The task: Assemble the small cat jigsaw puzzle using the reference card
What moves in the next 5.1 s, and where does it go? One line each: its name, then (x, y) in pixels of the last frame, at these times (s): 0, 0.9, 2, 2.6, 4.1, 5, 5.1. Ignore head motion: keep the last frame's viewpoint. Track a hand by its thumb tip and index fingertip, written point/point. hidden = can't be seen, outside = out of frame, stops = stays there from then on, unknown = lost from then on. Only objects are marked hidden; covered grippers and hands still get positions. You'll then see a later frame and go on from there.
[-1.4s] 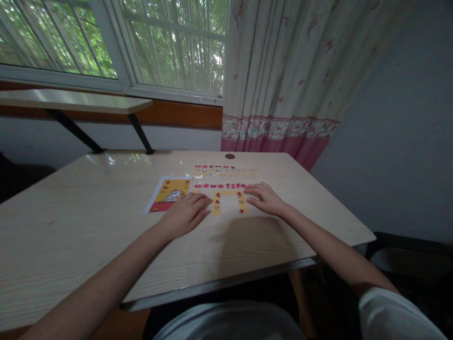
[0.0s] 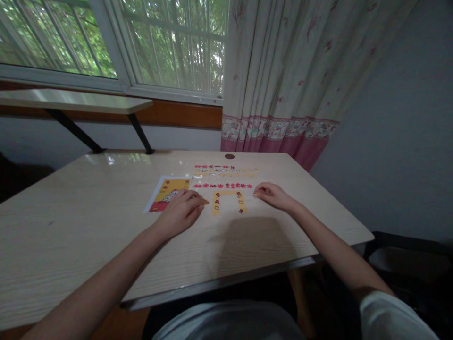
yellow puzzle piece: hidden (233, 201) (244, 194) (244, 217) stops
left hand: (202, 207)/(207, 204) (232, 203)/(230, 209) (220, 208)/(225, 210) (229, 222)/(237, 219) (234, 226)/(241, 221) (199, 200)/(200, 197) (201, 202)/(202, 199)
right hand: (257, 195)/(255, 194) (237, 204)/(236, 198) (249, 196)/(246, 192) (248, 217)/(247, 215) stops

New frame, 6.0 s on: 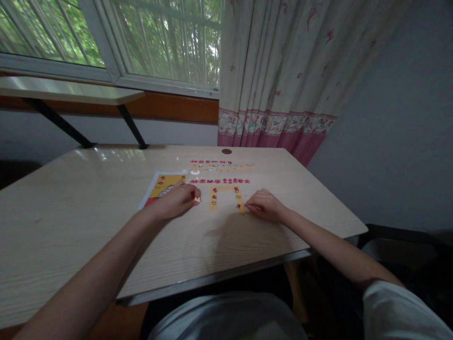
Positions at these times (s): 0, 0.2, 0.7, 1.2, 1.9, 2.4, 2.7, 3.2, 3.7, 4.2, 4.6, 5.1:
yellow puzzle piece: (198, 199) (198, 199) (213, 196) (220, 204) (228, 194) (215, 211) (214, 212) stops
left hand: (199, 201)/(197, 201) (199, 200)/(199, 198) (218, 198)/(218, 194) (222, 209)/(222, 190) (207, 198)/(210, 190) (209, 201)/(212, 197) (210, 203)/(213, 197) (210, 203)/(213, 197) (213, 206)/(217, 193) (213, 210)/(216, 196) (213, 210)/(216, 196) (213, 211)/(217, 199)
right hand: (248, 207)/(246, 208) (247, 203)/(245, 205) (229, 202)/(227, 202) (225, 211)/(222, 205) (229, 198)/(230, 193) (218, 214)/(218, 209) (218, 215)/(215, 209) (218, 219)/(214, 215) (241, 202)/(235, 188) (240, 207)/(234, 189) stops

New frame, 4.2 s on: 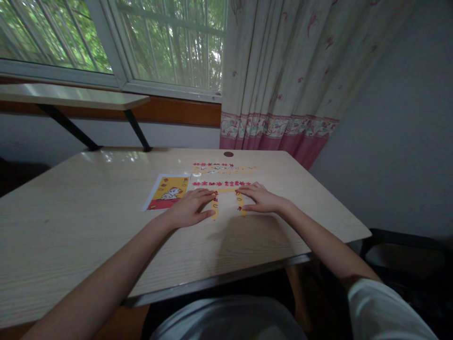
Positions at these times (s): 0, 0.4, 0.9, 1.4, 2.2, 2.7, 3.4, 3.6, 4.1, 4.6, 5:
red puzzle piece: (231, 184) (231, 184) (231, 184) (231, 184) (231, 184) (232, 181) (228, 204) (228, 202) (227, 197) (227, 198) (230, 194)
left hand: (215, 212)/(217, 198) (215, 213)/(218, 198) (215, 213)/(219, 202) (215, 212)/(218, 201) (209, 200)/(209, 199) (208, 203)/(210, 203) (229, 207)/(226, 211) (227, 206)/(226, 209) (226, 199)/(225, 199) (222, 199)/(225, 195) (221, 198)/(223, 190)
right hand: (242, 210)/(236, 191) (242, 211)/(236, 192) (242, 210)/(235, 194) (242, 210)/(235, 194) (233, 183)/(232, 181) (232, 185)/(232, 184) (227, 204)/(225, 202) (227, 202)/(225, 198) (228, 199)/(230, 200) (229, 200)/(230, 195) (232, 197)/(232, 192)

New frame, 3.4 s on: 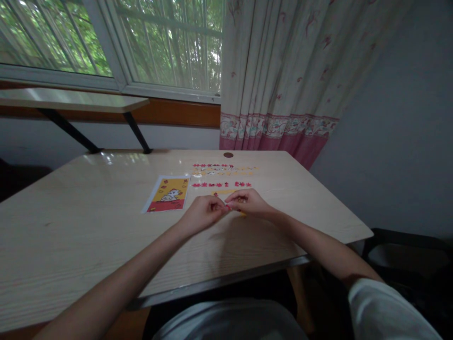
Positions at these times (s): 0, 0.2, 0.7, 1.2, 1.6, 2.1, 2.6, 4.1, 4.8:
red puzzle piece: (228, 205) (228, 204) (226, 199) (226, 199) (229, 196) (235, 193) (245, 219) stops
left hand: (229, 208)/(226, 212) (227, 207)/(226, 210) (226, 200)/(225, 200) (222, 200)/(224, 196) (221, 199)/(223, 192) (213, 203)/(213, 204) (232, 229)/(240, 222) (236, 232)/(243, 222) (235, 232)/(241, 224)
right hand: (227, 206)/(225, 203) (227, 204)/(225, 199) (228, 200)/(230, 201) (229, 201)/(230, 196) (231, 198)/(232, 193) (239, 197)/(239, 191) (248, 222)/(249, 218) (250, 221)/(248, 221) (248, 220)/(245, 215)

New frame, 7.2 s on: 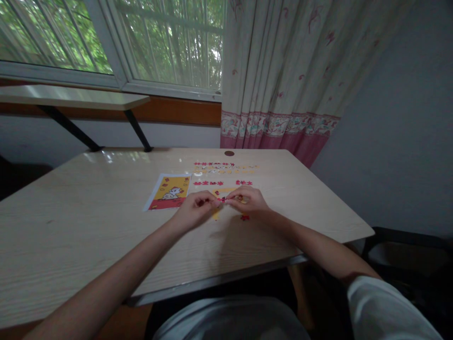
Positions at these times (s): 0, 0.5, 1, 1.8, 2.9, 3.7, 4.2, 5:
red puzzle piece: (223, 199) (227, 195) (215, 222) stops
left hand: (220, 202)/(218, 208) (213, 202)/(214, 198) (213, 213)/(214, 203) (215, 217)/(215, 205) (216, 218)/(215, 196) (214, 218)/(212, 195) (214, 217)/(212, 195) (208, 211)/(207, 196)
right hand: (226, 202)/(226, 200) (232, 196)/(232, 196) (223, 221)/(223, 222) (224, 221)/(220, 220) (244, 215)/(238, 191) (242, 214)/(235, 191) (242, 214)/(235, 191) (222, 184)/(220, 181)

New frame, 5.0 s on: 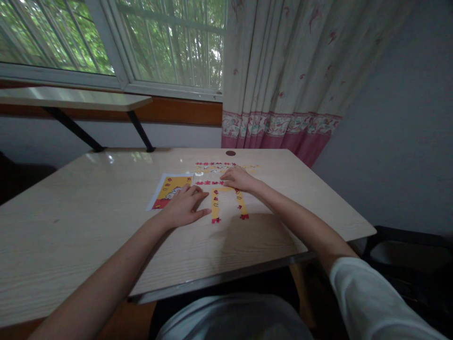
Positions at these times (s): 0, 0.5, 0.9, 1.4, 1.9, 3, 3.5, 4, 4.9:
red puzzle piece: (222, 182) (226, 182) (234, 198) (226, 198) (224, 196) (230, 193) (230, 199) (238, 200) (239, 200)
left hand: (210, 210)/(209, 195) (210, 209)/(210, 195) (220, 204)/(222, 203) (226, 202)/(225, 205) (223, 199)/(222, 202) (213, 213)/(215, 197) (183, 196)/(183, 184) (157, 198)/(157, 188) (155, 201)/(156, 188)
right hand: (224, 184)/(221, 180) (227, 185)/(226, 183) (233, 198)/(234, 196) (227, 198)/(230, 197) (227, 199)/(225, 195) (234, 198)/(233, 192) (233, 201)/(233, 197) (240, 201)/(240, 199) (241, 201)/(241, 199)

